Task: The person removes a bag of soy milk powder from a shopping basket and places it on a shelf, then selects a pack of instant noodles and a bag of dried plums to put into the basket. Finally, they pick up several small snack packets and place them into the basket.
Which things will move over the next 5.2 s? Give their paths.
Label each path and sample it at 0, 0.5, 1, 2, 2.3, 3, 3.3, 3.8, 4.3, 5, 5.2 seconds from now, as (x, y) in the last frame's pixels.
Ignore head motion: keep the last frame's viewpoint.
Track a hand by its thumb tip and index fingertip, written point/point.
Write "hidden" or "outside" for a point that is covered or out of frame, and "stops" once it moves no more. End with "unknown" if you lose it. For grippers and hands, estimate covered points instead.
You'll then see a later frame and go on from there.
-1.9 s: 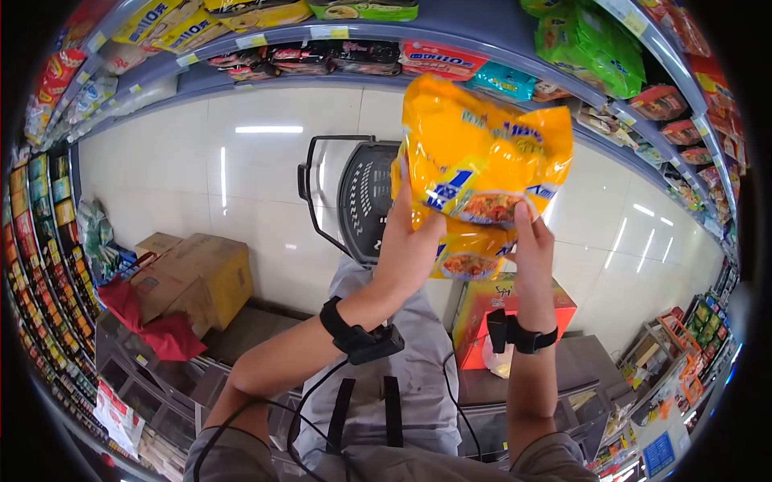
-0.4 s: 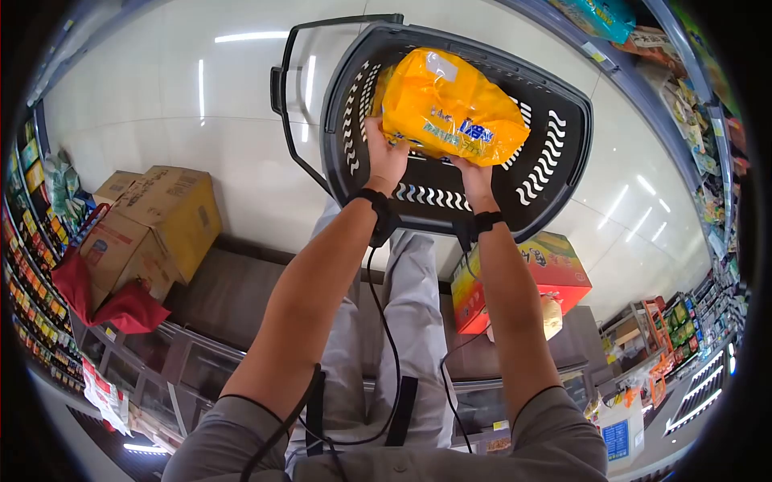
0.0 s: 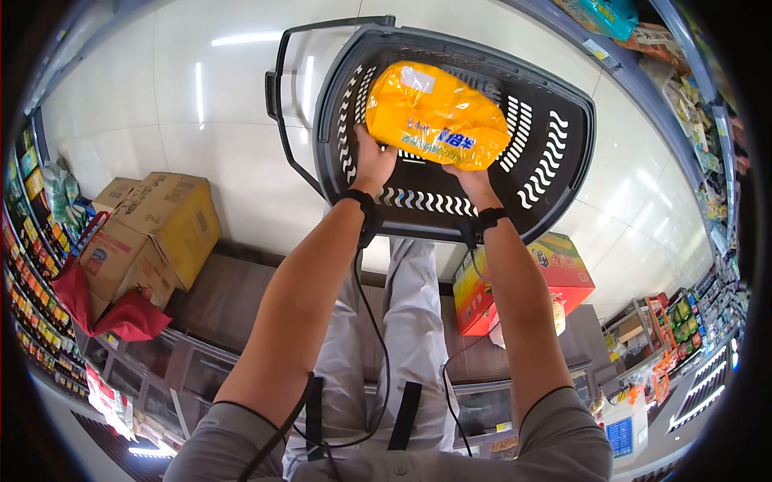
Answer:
yellow instant noodle multipacks (stacked pair): (437, 114) (425, 130) (415, 135) stops
left hand: (392, 141)/(374, 121) (373, 165)/(371, 145) (371, 172)/(367, 163) unknown
right hand: (444, 164)/(452, 147) (469, 174)/(471, 158) (498, 183)/(514, 164) unknown

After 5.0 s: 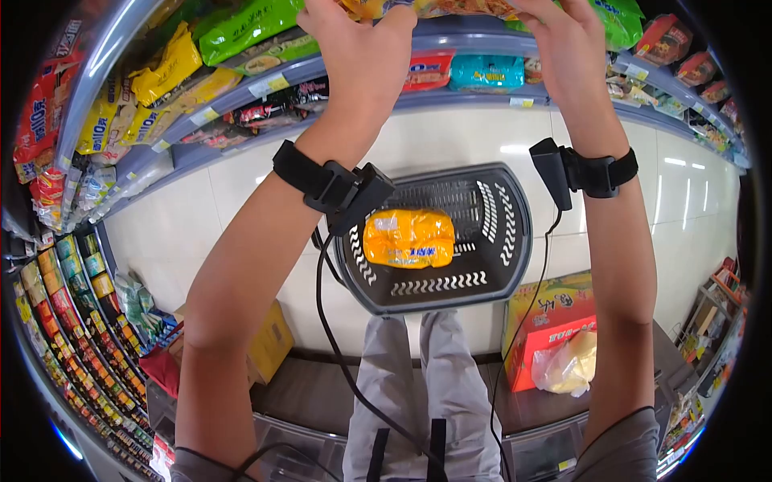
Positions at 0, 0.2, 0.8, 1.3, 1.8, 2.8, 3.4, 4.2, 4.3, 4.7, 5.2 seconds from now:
yellow instant noodle multipack: (446, 6) (451, 45) (453, 202) (415, 247) (412, 235) (418, 215) (418, 215) (418, 215) (418, 215) hidden hidden
left hand: (405, 7)/outside (407, 59)/(362, 5) (389, 303)/(360, 253) (383, 298)/(367, 271) (376, 277)/(362, 253) (316, 311)/(318, 307) (316, 404)/(316, 398) (488, 377)/(483, 366) (496, 360)/(498, 346) (664, 243)/(661, 234) unknown
right hand: outside (526, 39)/(529, 1) (492, 290)/(513, 263) (438, 291)/(446, 278) (431, 274)/(451, 253) (490, 321)/(497, 308) (500, 467)/(500, 459) (497, 474)/(495, 472) (493, 467)/(492, 465) (554, 440)/(550, 436) (625, 428)/(618, 424)

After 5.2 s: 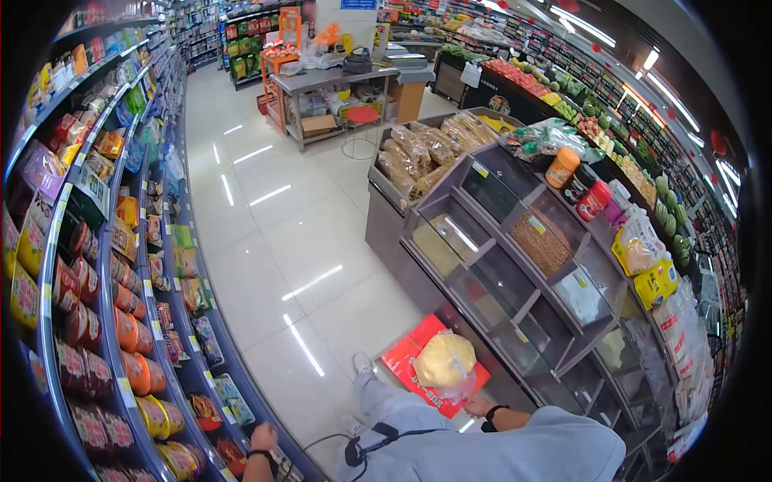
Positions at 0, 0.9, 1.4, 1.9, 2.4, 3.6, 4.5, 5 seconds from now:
left hand: (273, 430)/(271, 431) (269, 310)/(270, 314) (235, 233)/(237, 237) (222, 259)/(225, 262) (227, 211)/(226, 213) (231, 153)/(228, 154) (205, 107)/(205, 109) (202, 114)/(203, 115)
right hand: (461, 405)/(462, 405) (375, 252)/(375, 256) (373, 277)/(379, 280) (334, 188)/(334, 191) (324, 149)/(323, 151) (313, 112)/(313, 114) (269, 99)/(269, 101) (253, 84)/(253, 87)

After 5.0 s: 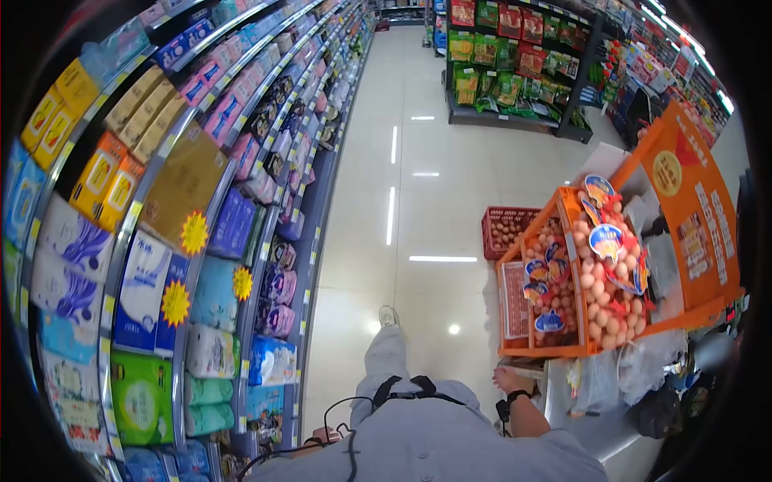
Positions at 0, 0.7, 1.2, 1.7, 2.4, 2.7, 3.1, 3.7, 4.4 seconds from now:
left hand: (333, 424)/(335, 428) (366, 180)/(368, 183) (366, 183)/(364, 181) (422, 107)/(422, 111) (451, 90)/(449, 94) (481, 84)/(479, 86) (545, 83)/(544, 84) (578, 96)/(578, 97) (637, 127)/(636, 127)
right hand: (498, 372)/(494, 374) (480, 293)/(477, 298) (498, 195)/(495, 200) (495, 184)/(494, 190) (533, 124)/(532, 127) (562, 114)/(559, 116) (550, 136)/(550, 137) (614, 142)/(612, 143) (647, 160)/(646, 159)

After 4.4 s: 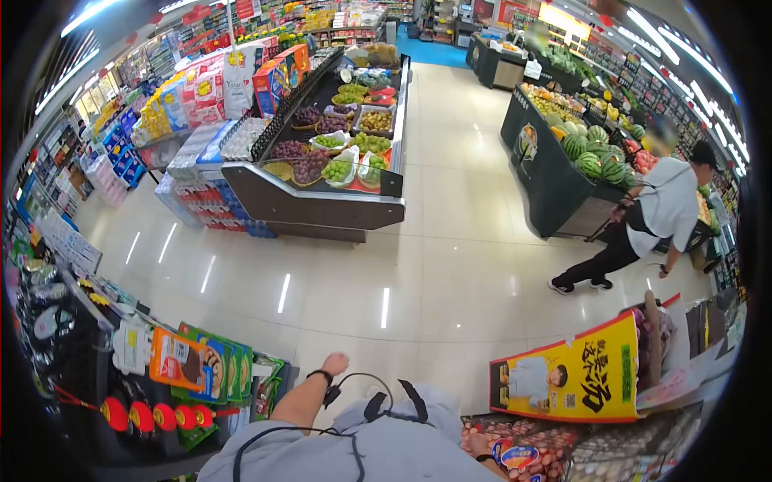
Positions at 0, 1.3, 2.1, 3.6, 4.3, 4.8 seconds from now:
left hand: (347, 361)/(346, 365) (433, 141)/(433, 145) (423, 131)/(422, 134) (415, 63)/(414, 65) (416, 52)/(415, 53) (412, 45)/(411, 46)
right hand: (469, 432)/(466, 435) (512, 217)/(512, 219) (488, 103)/(487, 105) (461, 64)/(461, 67) (455, 46)/(455, 48) (448, 46)/(448, 48)

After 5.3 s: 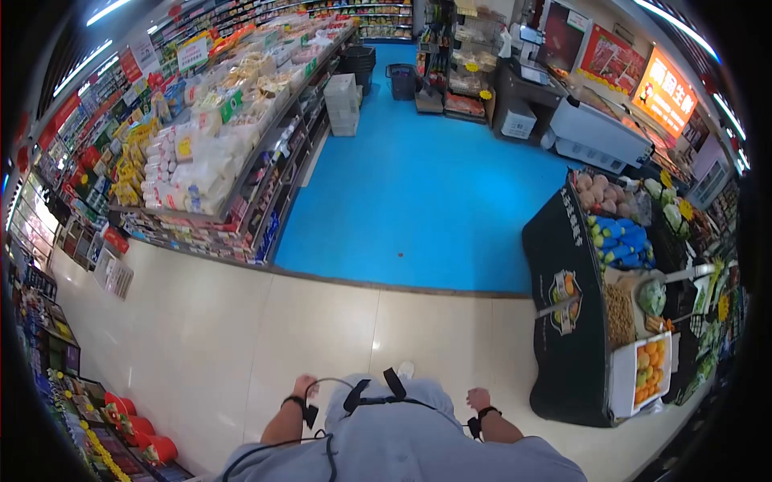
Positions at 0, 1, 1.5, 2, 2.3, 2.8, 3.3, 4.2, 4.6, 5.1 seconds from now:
left hand: (315, 379)/(315, 381) (330, 139)/(331, 141) (340, 171)/(339, 175) (341, 88)/(342, 91) (351, 66)/(351, 68) (359, 85)/(357, 87) (356, 53)/(356, 54) (369, 41)/(368, 42) (383, 35)/(383, 36) (379, 38)/(378, 39)
right hand: (468, 394)/(466, 399) (447, 209)/(448, 214) (435, 122)/(435, 126) (418, 101)/(419, 104) (419, 99)/(420, 101) (420, 62)/(420, 65) (414, 59)/(414, 61) (414, 49)/(414, 51) (405, 48)/(405, 50) (390, 43)/(390, 44)

